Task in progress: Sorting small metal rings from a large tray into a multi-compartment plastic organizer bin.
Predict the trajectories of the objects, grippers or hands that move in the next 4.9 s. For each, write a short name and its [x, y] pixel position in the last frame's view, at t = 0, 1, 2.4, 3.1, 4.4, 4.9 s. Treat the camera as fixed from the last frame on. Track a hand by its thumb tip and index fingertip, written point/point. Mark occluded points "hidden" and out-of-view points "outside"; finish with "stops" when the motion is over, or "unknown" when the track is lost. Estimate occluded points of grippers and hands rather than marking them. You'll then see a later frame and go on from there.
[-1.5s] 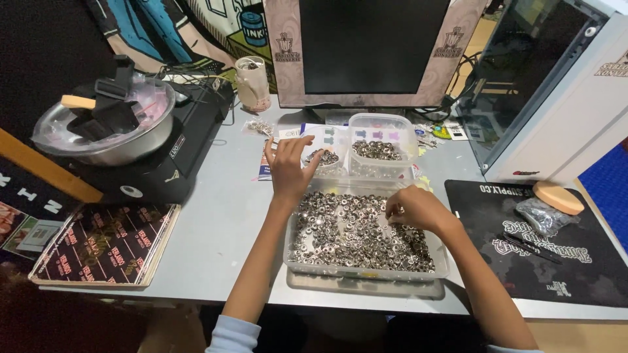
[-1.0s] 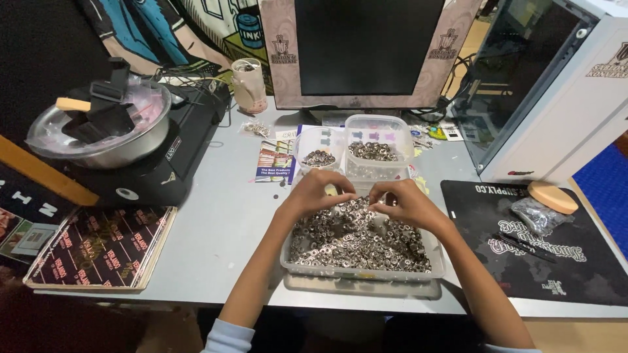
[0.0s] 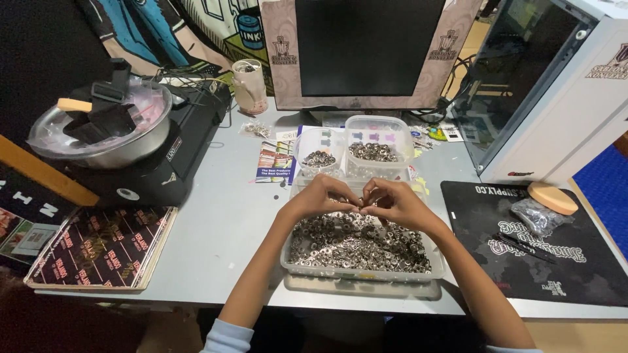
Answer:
left hand: [355, 212]/[361, 202] [313, 151]/[316, 141] [328, 164]/[328, 162] [329, 166]/[331, 161] [340, 182]/[347, 177] [342, 189]/[346, 185]
right hand: [364, 212]/[365, 200] [358, 240]/[354, 228] [394, 212]/[382, 211] [386, 259]/[370, 242] [362, 198]/[355, 191] [360, 215]/[353, 209]

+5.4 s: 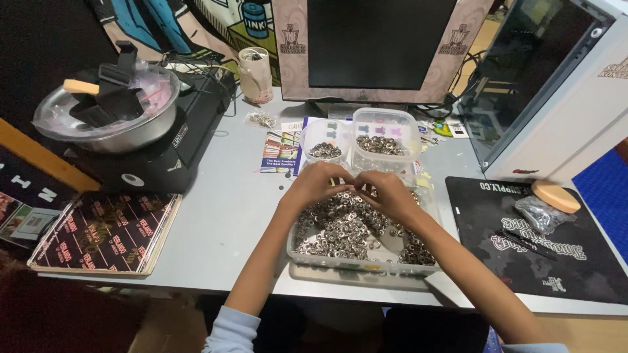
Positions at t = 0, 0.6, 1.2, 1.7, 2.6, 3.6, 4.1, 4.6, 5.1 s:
small metal ring: [353, 185] [350, 170] [349, 173] hidden hidden hidden hidden hidden hidden
small metal ring: hidden hidden hidden hidden hidden [356, 195] [359, 184] [331, 147] hidden
left hand: [350, 187]/[354, 183] [346, 175]/[350, 169] [345, 177]/[349, 173] [350, 184]/[354, 178] [331, 154]/[333, 142] [346, 175]/[349, 172] [353, 183]/[354, 181] [332, 153]/[333, 148] [336, 153]/[337, 148]
right hand: [359, 194]/[355, 189] [358, 195]/[354, 187] [363, 212]/[359, 208] [360, 187]/[358, 176] [376, 202]/[371, 199] [360, 200]/[352, 190] [365, 191]/[360, 181] [365, 198]/[358, 192] [364, 216]/[360, 209]

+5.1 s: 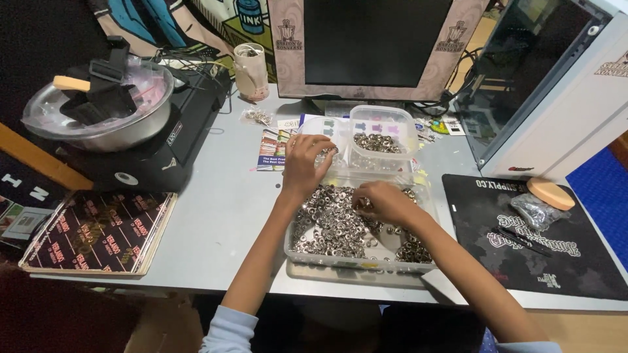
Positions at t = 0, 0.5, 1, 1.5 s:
small metal ring: hidden [358, 181] [354, 179] [337, 154]
left hand: [333, 151]/[334, 147] [349, 168]/[351, 160] [353, 182]/[355, 177] [337, 156]/[337, 150]
right hand: [361, 215]/[358, 208] [360, 188]/[357, 185] [360, 183]/[359, 179] [356, 189]/[353, 185]

